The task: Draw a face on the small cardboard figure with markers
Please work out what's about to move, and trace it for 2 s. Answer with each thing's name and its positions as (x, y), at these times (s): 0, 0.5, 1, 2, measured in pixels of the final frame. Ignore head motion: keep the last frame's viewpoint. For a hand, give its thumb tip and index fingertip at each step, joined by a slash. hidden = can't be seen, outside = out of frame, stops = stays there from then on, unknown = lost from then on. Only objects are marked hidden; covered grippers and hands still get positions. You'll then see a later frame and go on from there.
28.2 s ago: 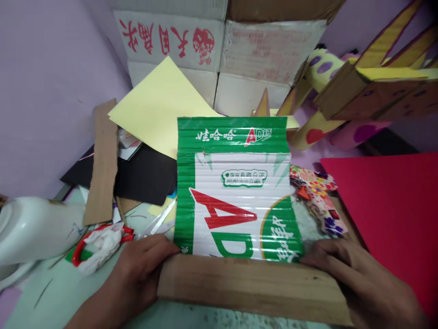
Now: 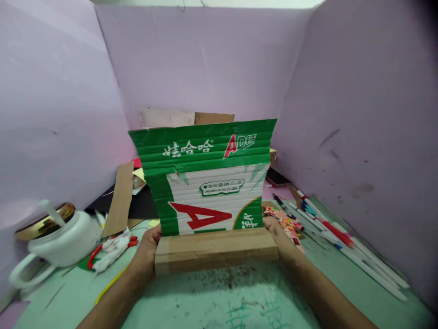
left hand: (184, 246)/(187, 230) (182, 250)/(179, 238) (180, 235)/(185, 236) unknown
right hand: (246, 229)/(239, 236) (249, 226)/(243, 233) (246, 235)/(244, 239) (248, 235)/(238, 249)

